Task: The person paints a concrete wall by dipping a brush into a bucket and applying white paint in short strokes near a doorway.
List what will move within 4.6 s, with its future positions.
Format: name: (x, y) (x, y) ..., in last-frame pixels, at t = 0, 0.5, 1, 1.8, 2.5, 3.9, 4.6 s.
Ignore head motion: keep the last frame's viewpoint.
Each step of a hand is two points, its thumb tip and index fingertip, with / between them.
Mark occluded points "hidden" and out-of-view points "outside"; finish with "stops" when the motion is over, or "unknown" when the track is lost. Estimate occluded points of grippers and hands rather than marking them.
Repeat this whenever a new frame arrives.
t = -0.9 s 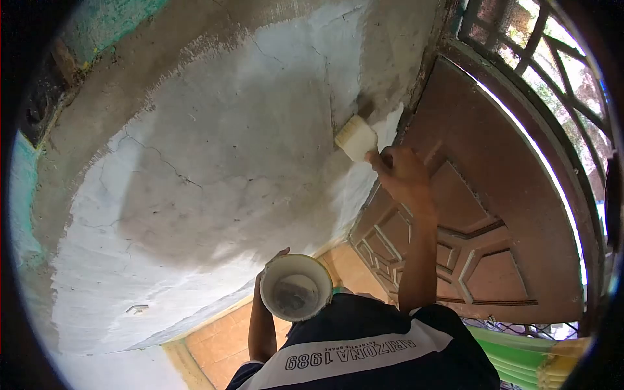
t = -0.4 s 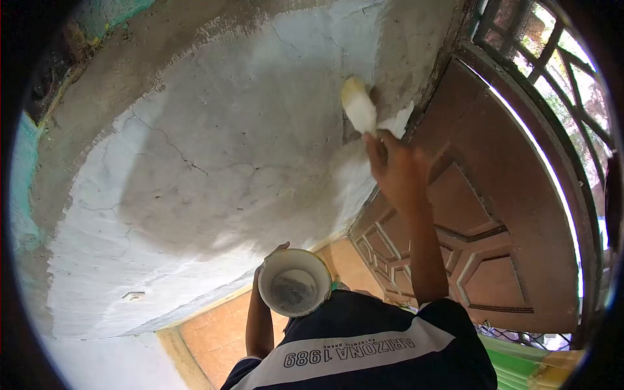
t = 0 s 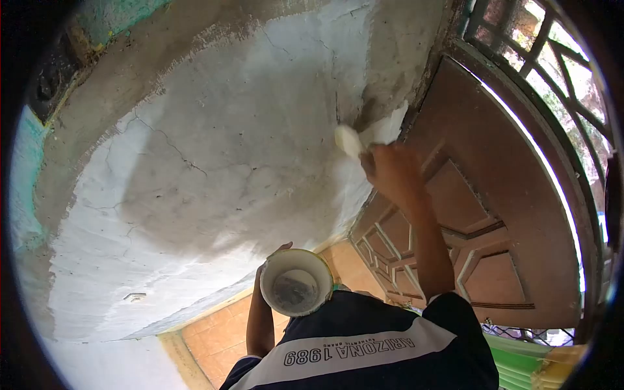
white paintbrush: (353, 145) (349, 118) (358, 111) (355, 138) (354, 165) (351, 142) (362, 127)
left hand: (283, 247)/(290, 250) (283, 250)/(291, 255) (283, 260)/(290, 250) (289, 261)/(295, 253) (288, 255)/(295, 246) (293, 257)/(298, 247) (294, 255)/(302, 245)
right hand: (365, 158)/(375, 162) (356, 141)/(363, 144) (374, 134)/(382, 138) (364, 153)/(375, 158) (364, 179)/(369, 180) (359, 162)/(366, 161) (367, 151)/(376, 156)

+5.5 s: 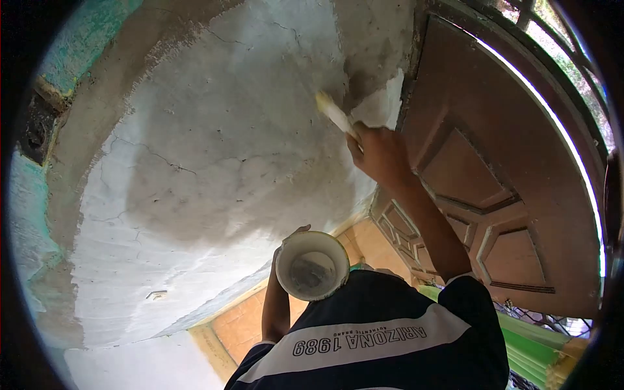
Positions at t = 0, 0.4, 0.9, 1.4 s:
white paintbrush: (338, 117) (354, 151) (349, 121) (354, 114)
right hand: (349, 135)/(360, 139) (365, 158)/(371, 155) (358, 141)/(366, 141) (366, 131)/(375, 132)

